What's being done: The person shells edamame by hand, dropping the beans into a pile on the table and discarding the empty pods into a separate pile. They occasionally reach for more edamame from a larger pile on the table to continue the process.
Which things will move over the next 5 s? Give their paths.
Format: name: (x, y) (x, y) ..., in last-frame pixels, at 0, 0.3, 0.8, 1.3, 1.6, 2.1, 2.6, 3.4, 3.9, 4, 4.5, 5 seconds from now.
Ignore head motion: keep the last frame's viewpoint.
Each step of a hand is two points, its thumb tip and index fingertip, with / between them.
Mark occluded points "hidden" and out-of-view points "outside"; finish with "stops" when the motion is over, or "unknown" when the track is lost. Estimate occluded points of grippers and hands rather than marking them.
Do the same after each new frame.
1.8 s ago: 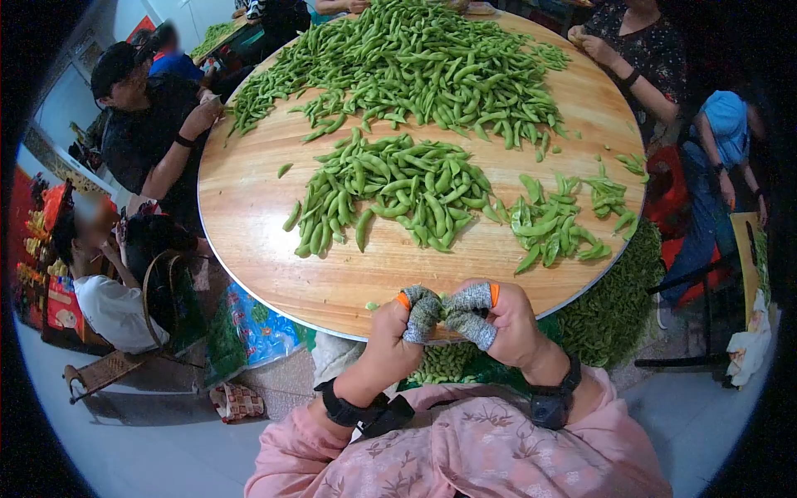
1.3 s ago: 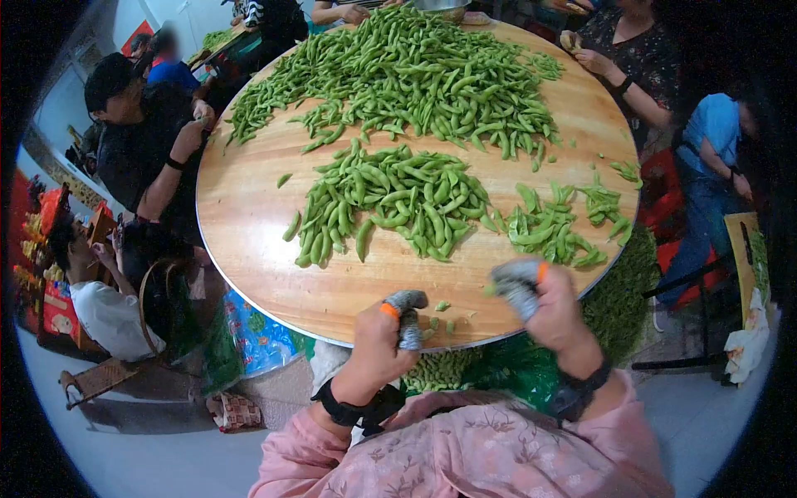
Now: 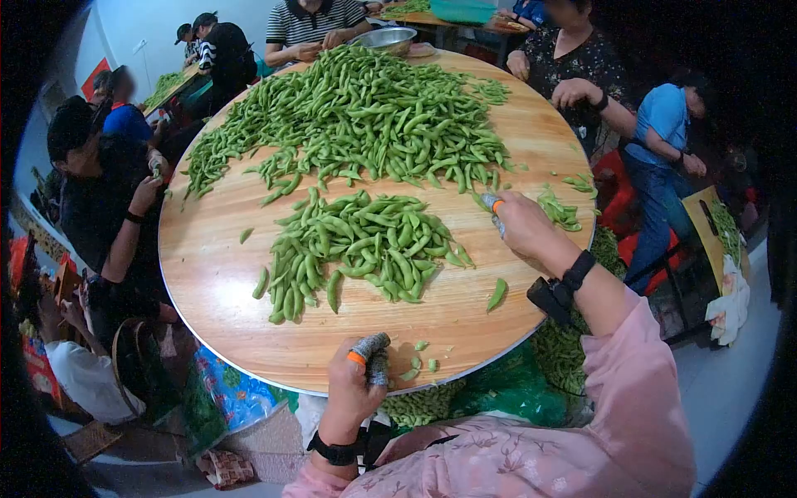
small bunch of empty edamame shells: (560, 210) (560, 210) (569, 206) (602, 250) hidden hidden hidden hidden hidden hidden hidden hidden
green edamame pod: hidden hidden hidden hidden hidden (344, 282) (412, 354) (426, 364) stops
left hand: (376, 364)/(382, 341) (375, 364)/(381, 341) (376, 363)/(380, 342) (386, 374)/(387, 347) (339, 319)/(328, 307) (349, 305)/(344, 285) (379, 353)/(400, 369) (411, 397)/(410, 384) (401, 408)/(408, 381) (401, 409)/(408, 382) (422, 395)/(421, 390) (428, 378)/(423, 373)
right hand: (509, 218)/(500, 203) (587, 246)/(582, 232) (536, 225)/(523, 211) (621, 216)/(618, 208) (569, 262)/(565, 250) (433, 350)/(422, 329) (433, 355)/(418, 333) (446, 373)/(436, 368) (441, 372)/(432, 371) stops

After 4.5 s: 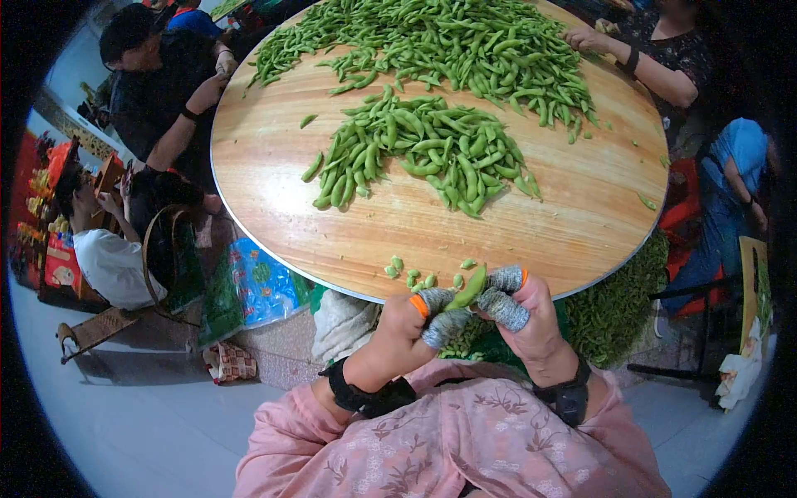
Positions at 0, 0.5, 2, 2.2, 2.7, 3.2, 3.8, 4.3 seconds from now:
green edamame pod: (470, 289) (469, 283) (489, 277) (491, 279) (492, 277) (494, 282) (490, 282) (479, 285)
left hand: (458, 316)/(458, 312) (470, 299)/(465, 293) (467, 300)/(468, 316) (471, 305)/(465, 322) (465, 303)/(469, 313) (475, 316)/(473, 302) (456, 307)/(467, 296) (457, 290)/(462, 284)

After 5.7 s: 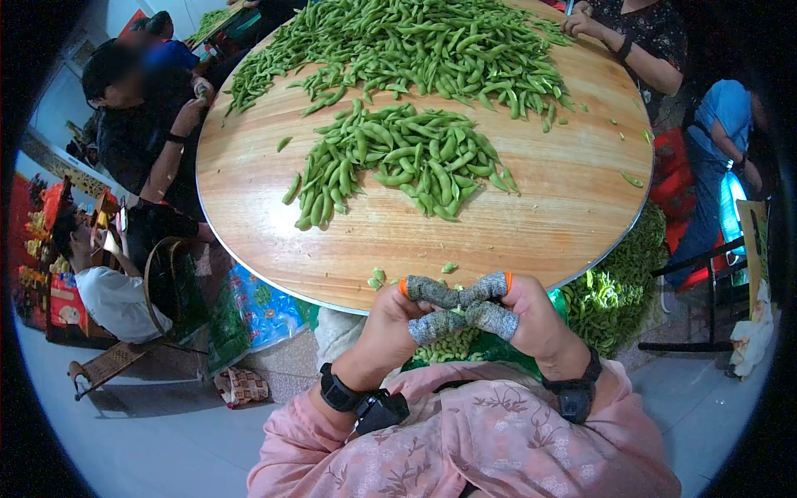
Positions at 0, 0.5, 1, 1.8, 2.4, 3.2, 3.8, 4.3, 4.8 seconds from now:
green edamame pod: hidden hidden hidden hidden hidden (447, 276) (463, 288) (457, 290) (450, 293)
left hand: (458, 323)/(452, 303) (433, 317)/(432, 296) (391, 293)/(398, 267) (399, 310)/(392, 273) (373, 190)/(374, 182) (436, 296)/(434, 280) (435, 328)/(447, 291) (443, 319)/(445, 298) (426, 295)/(438, 295)
right hand: (470, 317)/(460, 304) (581, 289)/(577, 274) (532, 289)/(526, 272) (447, 309)/(437, 301) (503, 277)/(497, 253) (496, 287)/(478, 290) (475, 302)/(464, 296) (467, 300)/(458, 297) (461, 304)/(454, 295)

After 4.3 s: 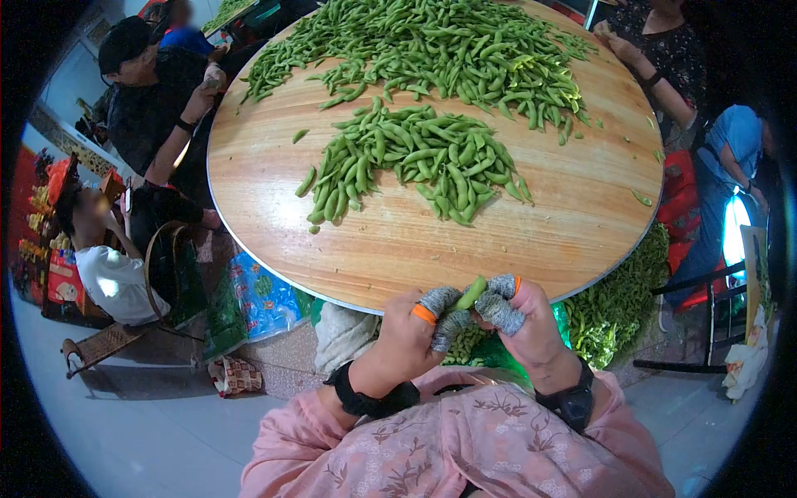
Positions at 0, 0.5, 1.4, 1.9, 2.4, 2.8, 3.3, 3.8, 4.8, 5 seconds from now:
green edamame pod: (471, 295) (464, 297) (449, 284) (442, 278) (441, 285) (452, 294) (456, 293) (457, 300) (545, 279) (609, 263)
left hand: (454, 323)/(458, 302) (440, 298)/(450, 299) (452, 293)/(451, 285) (439, 284)/(448, 283) (449, 294)/(441, 280) (460, 308)/(454, 299) (458, 306)/(456, 295) (449, 316)/(446, 301) (410, 169)/(406, 163) (403, 189)/(398, 175)
right hand: (480, 305)/(472, 302) (475, 309)/(468, 299) (463, 295)/(457, 291) (459, 292)/(453, 289) (460, 296)/(455, 291) (470, 310)/(461, 304) (472, 310)/(461, 303) (477, 313)/(466, 303) (561, 282)/(560, 271) (619, 268)/(620, 257)

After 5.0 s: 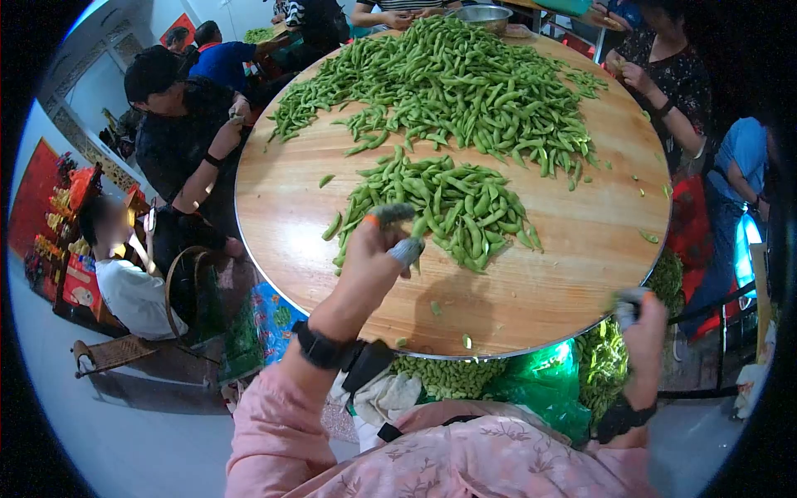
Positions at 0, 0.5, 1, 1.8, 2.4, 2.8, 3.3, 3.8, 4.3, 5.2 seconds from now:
green edamame pod: (417, 239) (471, 305) (479, 328) (486, 337) (485, 335) (484, 334) (476, 333) (487, 324) (489, 336) (488, 329)
left hand: (422, 243)/(417, 228) (470, 312)/(458, 272) (457, 347)/(468, 320) (457, 359)/(459, 343) (468, 352)/(469, 345) (468, 342)/(469, 329) (464, 335)/(472, 330) (471, 337)/(477, 316) (476, 355)/(478, 352) (480, 336)/(484, 316)
right hand: (620, 308)/(622, 297) (533, 344)/(531, 308) (506, 336)/(500, 324) (502, 336)/(490, 331) (495, 338)/(485, 332) (490, 346)/(481, 341) (487, 345)/(480, 338) (511, 321)/(497, 313) (499, 335)/(488, 328) (496, 335)/(487, 321)

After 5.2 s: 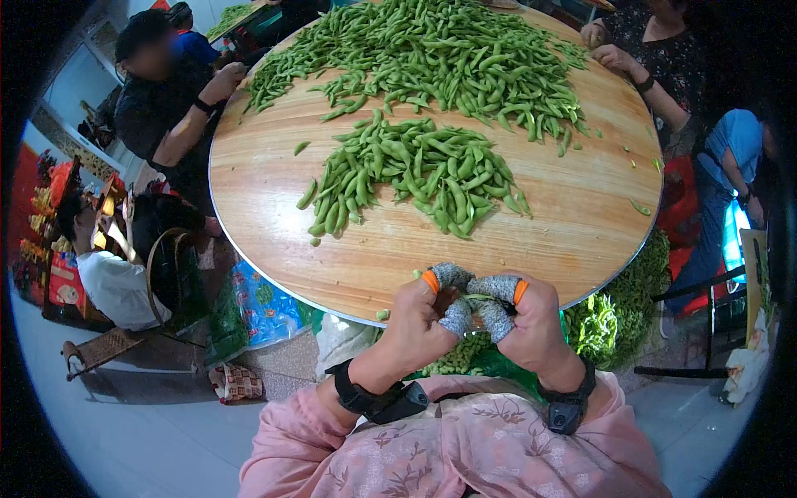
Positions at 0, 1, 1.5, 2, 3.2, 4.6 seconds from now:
green edamame pod: (477, 299) (492, 289) (492, 290) (490, 293) hidden hidden
left hand: (468, 307)/(473, 285) (470, 309)/(471, 306) (472, 310)/(468, 314) (463, 315)/(467, 300) (446, 225)/(438, 220) (443, 314)/(448, 297)
right hand: (486, 305)/(476, 290) (498, 297)/(485, 287) (485, 301)/(476, 290) (480, 306)/(473, 294) (632, 302)/(632, 293) (484, 295)/(475, 296)

